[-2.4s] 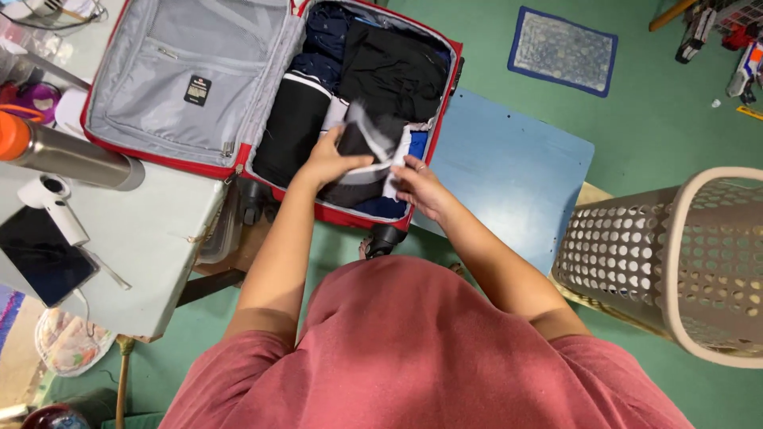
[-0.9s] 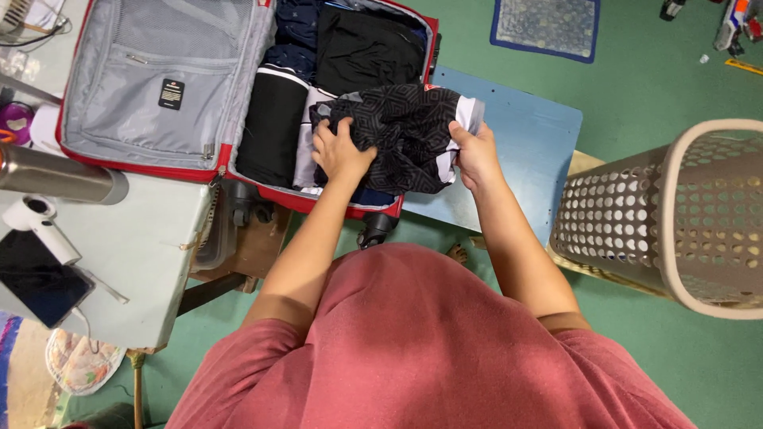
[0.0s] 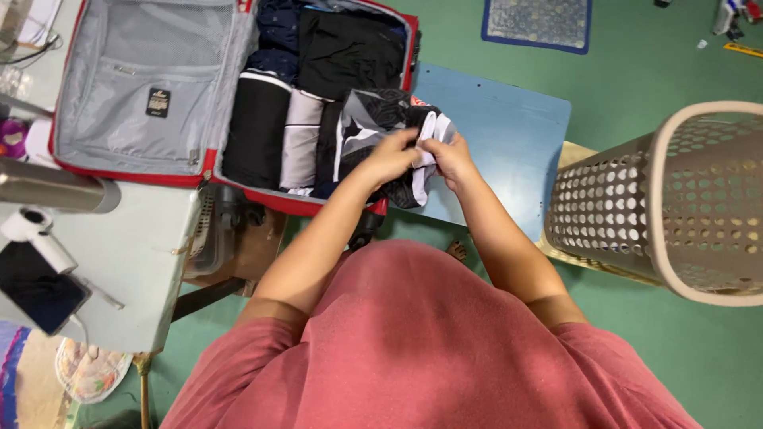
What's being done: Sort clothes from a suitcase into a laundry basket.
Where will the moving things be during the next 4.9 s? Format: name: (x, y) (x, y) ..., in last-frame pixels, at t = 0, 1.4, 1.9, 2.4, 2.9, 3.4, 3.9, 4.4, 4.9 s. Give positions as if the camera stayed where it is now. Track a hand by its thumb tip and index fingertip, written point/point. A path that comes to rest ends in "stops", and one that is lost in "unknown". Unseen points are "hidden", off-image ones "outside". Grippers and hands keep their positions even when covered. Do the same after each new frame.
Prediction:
black and grey patterned jersey: (387, 135) (431, 139) stops
black track pants with white stripes: (255, 131) (255, 131) (255, 131) (255, 131) (249, 116) (349, 117) (360, 118) (414, 106) (376, 124)
left hand: (420, 154)/(424, 130) (327, 141)/(324, 138) (266, 145)/(239, 113) (235, 88)/(236, 89) (268, 154)/(250, 144) (316, 139)/(339, 108) (351, 149)/(307, 114) (309, 139)/(304, 130) (283, 135)/(262, 116)
right hand: (419, 133)/(423, 130) (431, 152)/(424, 146) (410, 149)/(398, 143) (386, 146)/(373, 144) (367, 148)/(355, 147) (391, 99)/(350, 103) (423, 111)/(402, 108) (534, 68)/(511, 44) (495, 81)/(476, 64)

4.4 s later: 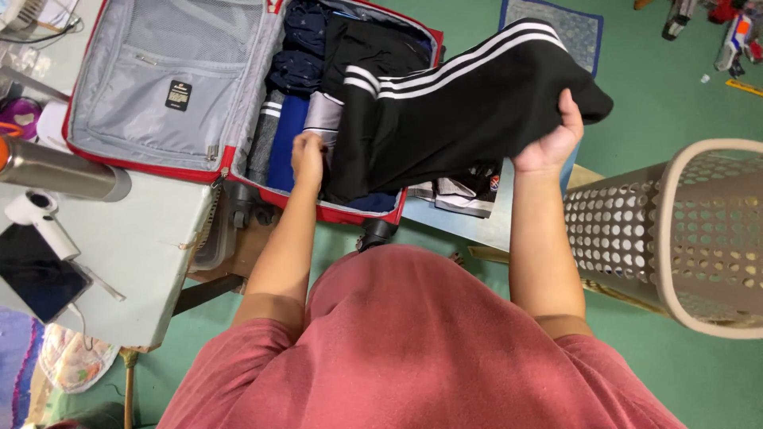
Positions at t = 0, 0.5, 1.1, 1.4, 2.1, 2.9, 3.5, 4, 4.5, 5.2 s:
black track pants with white stripes: (441, 119) (401, 133) (393, 133) (463, 120) (407, 132) (363, 140) (368, 144) (358, 129) (334, 122) (422, 103)
left hand: (326, 141)/(321, 132) (301, 135)/(281, 115) (291, 123)/(304, 116) (322, 130)/(336, 125) (336, 131)/(314, 107) (280, 112)/(265, 98) (321, 139)/(282, 122) (279, 120)/(262, 92) (277, 140)/(257, 121) (458, 158)/(456, 76)
right hand: (564, 93)/(543, 67) (521, 101)/(503, 83) (517, 97)/(514, 85) (696, 59)/(681, 27) (487, 113)/(490, 95) (442, 97)/(457, 84) (444, 149)/(441, 148) (439, 160)/(434, 155) (340, 169)/(343, 162) (458, 114)/(463, 85)

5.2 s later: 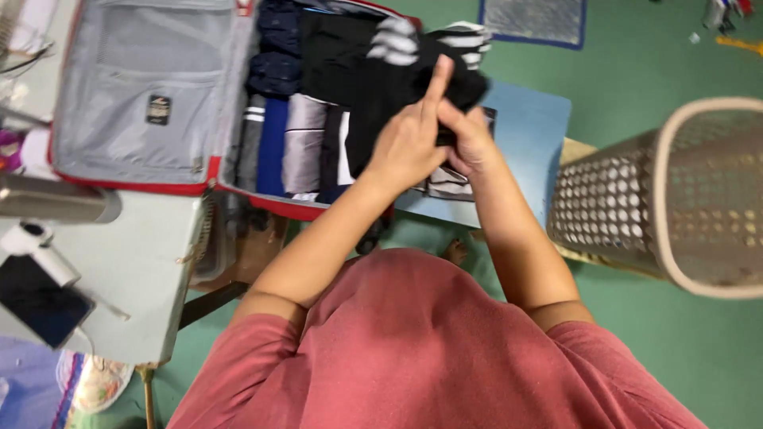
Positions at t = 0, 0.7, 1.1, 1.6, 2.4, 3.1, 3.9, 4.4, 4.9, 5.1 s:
black track pants with white stripes: (405, 95) (489, 138) (486, 106) stops
plain black shorts: (334, 57) (334, 57) (334, 57) (339, 47) (453, 136) (461, 159) (522, 194) stops
white T-shirt: (345, 149) (345, 149) (345, 149) (345, 149) (345, 149) (345, 149) (373, 131) (439, 139) (515, 155) (535, 156)
left hand: (448, 149)/(437, 64) (434, 158)/(434, 115) (332, 145)/(325, 134) (378, 112)/(370, 74) (418, 178)/(428, 171) (412, 173)/(421, 161) (369, 145)/(368, 129) (406, 106)/(445, 115) (431, 126)/(457, 132) (473, 154)/(448, 149)
right hand: (444, 104)/(447, 72) (438, 157)/(431, 148) (395, 149)/(391, 145) (392, 158)/(387, 153) (475, 131)/(440, 127) (488, 178)/(484, 179) (419, 150)/(410, 146) (450, 140)/(439, 132) (567, 136)/(558, 118) (590, 137)/(575, 120)

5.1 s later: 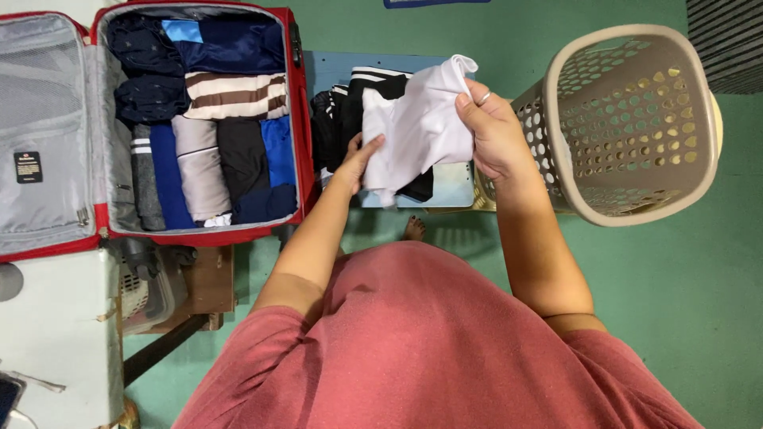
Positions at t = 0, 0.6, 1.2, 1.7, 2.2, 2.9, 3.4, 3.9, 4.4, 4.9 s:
black track pants with white stripes: (358, 89) (358, 89) (358, 89) (358, 89) (358, 89) (414, 95) (511, 82) (683, 194) (605, 174) (605, 174)
white T-shirt: (417, 129) (434, 102) (417, 125) (437, 104) (393, 89) (373, 145) (423, 117) (596, 153) (559, 141) (559, 141)
left hand: (381, 135)/(365, 134) (345, 121)/(320, 118) (317, 126)/(312, 110) (411, 77)/(412, 54) (326, 106)/(328, 109) (355, 146)/(338, 140) (379, 118)/(394, 117) (556, 108)/(557, 117) (526, 118)/(529, 109) (390, 114)/(389, 103)
right hand: (459, 98)/(444, 82) (525, 73)/(514, 54) (500, 105)/(491, 92) (438, 89)/(435, 75) (398, 167)/(377, 146) (396, 144)/(407, 146) (456, 146)/(452, 135) (628, 195)/(611, 182) (573, 177)/(582, 174) (445, 125)/(451, 109)

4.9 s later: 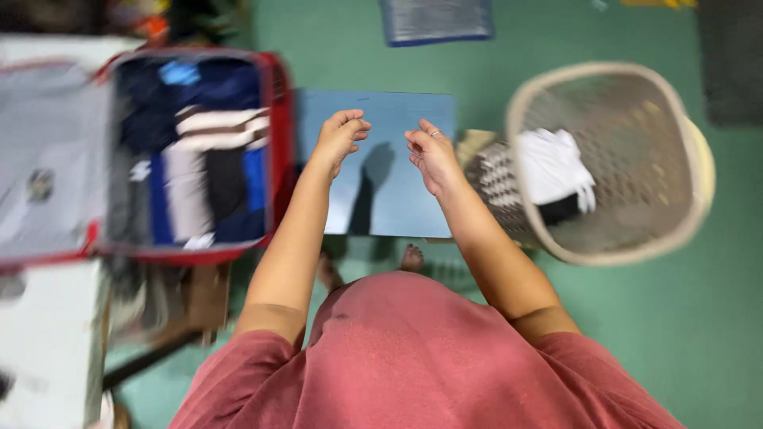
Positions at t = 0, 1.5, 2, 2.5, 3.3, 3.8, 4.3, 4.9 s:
small navy cloth: (241, 226) (147, 144) (130, 146) (164, 147) (182, 135) (192, 143) (188, 161) (313, 154)
grey volleyball jersey: (187, 193) (187, 193) (187, 193) (205, 157) (233, 146) (219, 146) (218, 148) (203, 141)
left hand: (359, 122)/(361, 113) (193, 143)/(209, 139) (213, 155)/(224, 137) (225, 182)/(189, 171) (220, 152)/(197, 142) (186, 165)/(150, 155) (225, 160)/(206, 146) (201, 152)/(181, 115)
right hand: (408, 133)/(420, 120) (275, 147)/(271, 147) (236, 124)/(220, 139) (259, 144)/(250, 139) (279, 128)/(271, 123) (281, 138)/(278, 131) (267, 155)/(265, 152) (349, 149)/(353, 144)

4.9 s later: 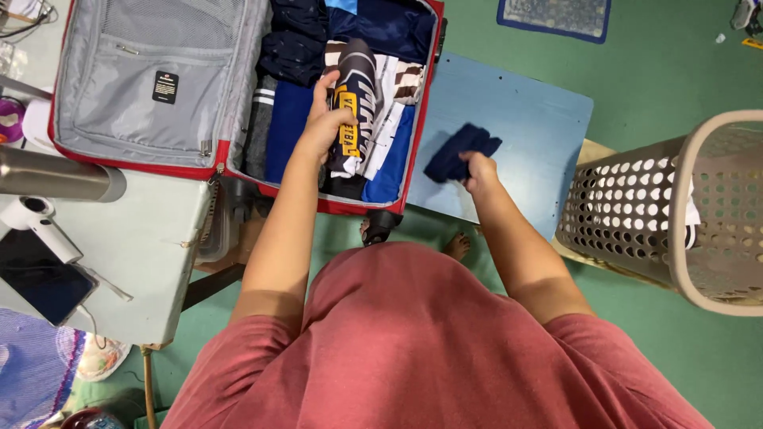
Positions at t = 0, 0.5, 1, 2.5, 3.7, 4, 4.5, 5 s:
small navy cloth: (459, 153) (481, 180) (486, 194) (486, 194) (486, 194) (486, 194) (524, 183) (607, 206)
grey volleyball jersey: (360, 110) (420, 130) (471, 145) (417, 136) (391, 132) (496, 101) (685, 124) (603, 149)
left hand: (351, 119)/(337, 72) (380, 138)/(383, 90) (357, 106)/(382, 78) (352, 136)/(313, 104) (369, 118)/(358, 114) (448, 73)/(460, 73) (521, 133)/(524, 114) (498, 144)/(493, 120)
right hand: (461, 148)/(463, 143) (481, 150)/(508, 153) (485, 111)/(468, 93) (498, 97)/(476, 84) (444, 136)/(431, 133) (486, 160)/(485, 162) (467, 186)/(495, 198) (542, 214)/(563, 220)

